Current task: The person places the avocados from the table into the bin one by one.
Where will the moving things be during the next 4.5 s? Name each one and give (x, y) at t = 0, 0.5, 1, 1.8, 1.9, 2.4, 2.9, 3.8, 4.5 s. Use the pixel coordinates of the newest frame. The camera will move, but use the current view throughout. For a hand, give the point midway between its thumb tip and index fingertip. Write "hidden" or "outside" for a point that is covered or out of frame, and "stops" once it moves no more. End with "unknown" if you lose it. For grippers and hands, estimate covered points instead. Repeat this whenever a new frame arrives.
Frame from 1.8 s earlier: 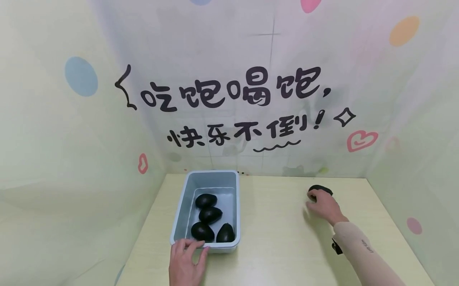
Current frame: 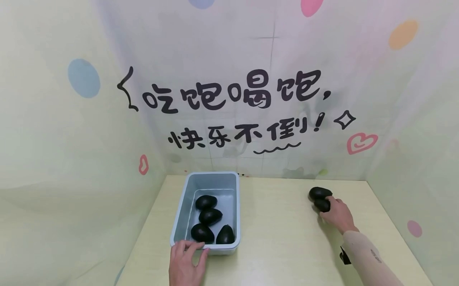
dark avocado: (323, 205) (324, 204) (321, 200) (313, 199) (312, 198) (310, 197) (304, 196) (297, 194) (292, 193)
right hand: (318, 205) (318, 205) (313, 201) (305, 200) (305, 200) (302, 199) (296, 197) (288, 195) (283, 193)

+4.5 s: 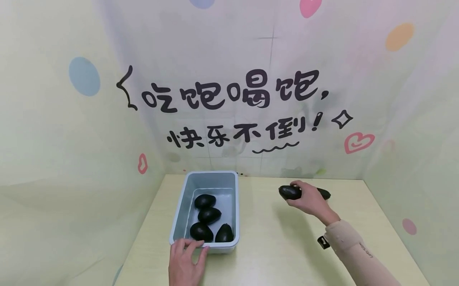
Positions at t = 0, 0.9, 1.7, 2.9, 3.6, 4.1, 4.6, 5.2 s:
dark avocado: (290, 192) (282, 187) (271, 187) (248, 189) (231, 194) (223, 201) (223, 207) (226, 210)
right hand: (282, 192) (274, 186) (263, 188) (241, 190) (224, 194) (217, 201) (216, 201) (233, 192)

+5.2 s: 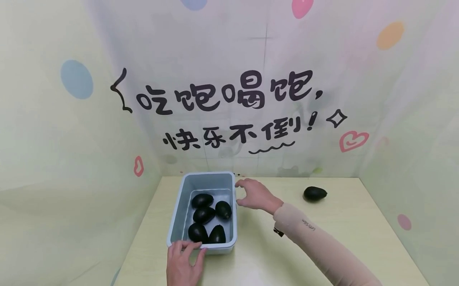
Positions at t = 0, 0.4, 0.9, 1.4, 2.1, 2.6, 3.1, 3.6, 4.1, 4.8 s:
right hand: (230, 193) (242, 190) (253, 191) (262, 193) (272, 193) (283, 189) (298, 187) (302, 190) (304, 193) (304, 196)

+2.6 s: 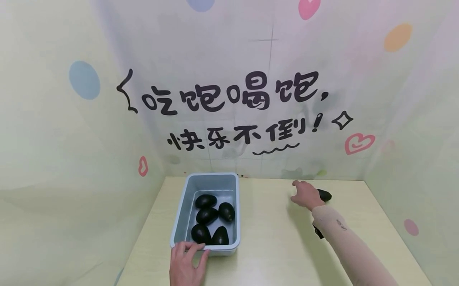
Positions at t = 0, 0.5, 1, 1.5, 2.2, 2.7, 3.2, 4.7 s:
dark avocado: (323, 195) (318, 195) (314, 194) (315, 195) (314, 199) (314, 199) (314, 195) (310, 181)
right hand: (287, 191) (302, 189) (306, 192) (308, 195) (308, 198) (308, 198) (307, 197) (303, 182)

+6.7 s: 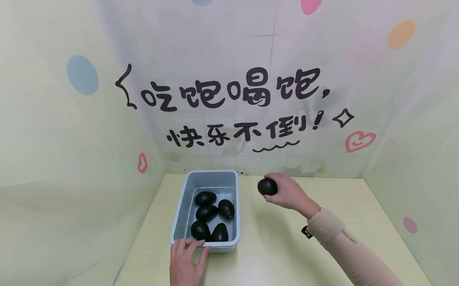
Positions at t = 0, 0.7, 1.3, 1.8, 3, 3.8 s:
dark avocado: (268, 187) (250, 194) (241, 201) (231, 207) (212, 218) (212, 218)
right hand: (258, 186) (241, 194) (231, 200) (222, 207) (212, 207) (222, 204)

